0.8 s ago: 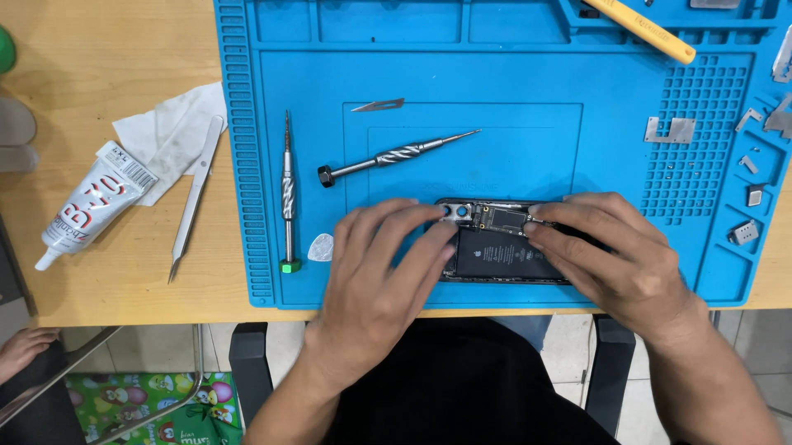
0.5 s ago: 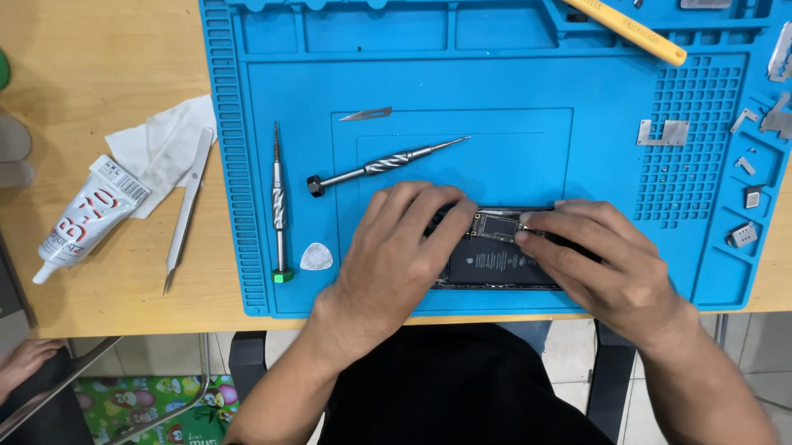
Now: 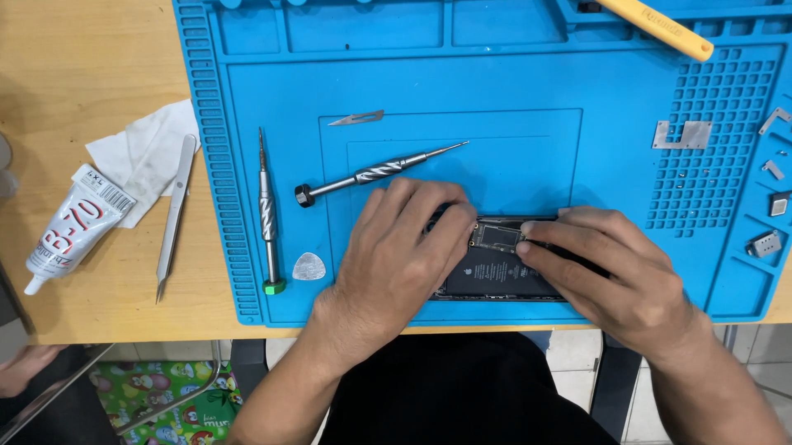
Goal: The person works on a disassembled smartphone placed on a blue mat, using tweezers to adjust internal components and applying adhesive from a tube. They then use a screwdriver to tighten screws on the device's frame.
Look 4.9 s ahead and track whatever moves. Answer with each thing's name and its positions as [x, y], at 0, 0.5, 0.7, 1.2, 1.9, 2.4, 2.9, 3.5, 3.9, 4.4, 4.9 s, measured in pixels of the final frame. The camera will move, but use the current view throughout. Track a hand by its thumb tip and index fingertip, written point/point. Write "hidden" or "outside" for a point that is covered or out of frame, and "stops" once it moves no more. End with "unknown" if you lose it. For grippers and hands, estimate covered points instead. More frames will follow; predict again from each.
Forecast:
metal tweezers: [174, 216] [174, 216] [174, 216] [174, 216] [174, 216] [174, 216] [174, 216] [174, 216] [178, 213] [105, 371] [384, 168]
left hand: [467, 210]/[465, 217] [444, 243]/[467, 227] [434, 241]/[449, 221] [431, 245]/[450, 229] [425, 235]/[453, 230] [433, 238]/[438, 227] [436, 237]/[440, 231] [249, 231]/[247, 218] [152, 267]/[147, 260] [214, 339]/[181, 341] [441, 219]/[446, 201]

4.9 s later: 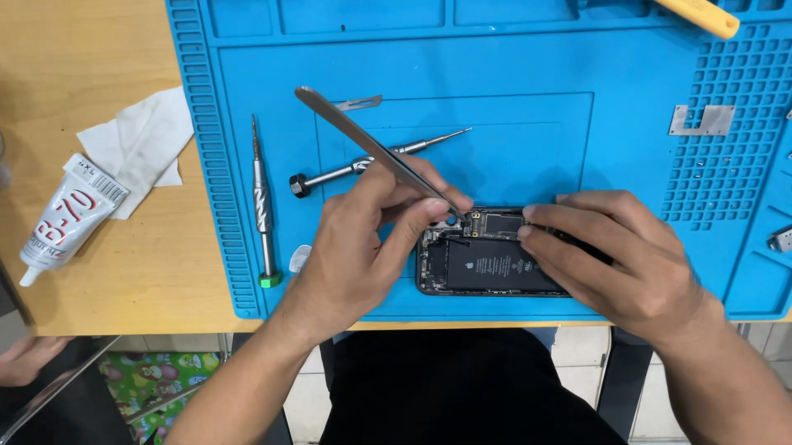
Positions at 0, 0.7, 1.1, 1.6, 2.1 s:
metal tweezers: [381, 153] [377, 170] [328, 210] [266, 219] [217, 217]
phone logic board: [504, 224] [500, 226] [502, 226] [502, 229] [547, 245]
left hand: [438, 204]/[445, 186] [434, 211]/[444, 198] [297, 226]/[317, 202] [230, 249]/[243, 226] [193, 240]/[200, 221]
right hand: [528, 240]/[529, 230] [522, 240]/[527, 232] [528, 245]/[530, 234] [530, 257]/[530, 242] [577, 262]/[580, 256]

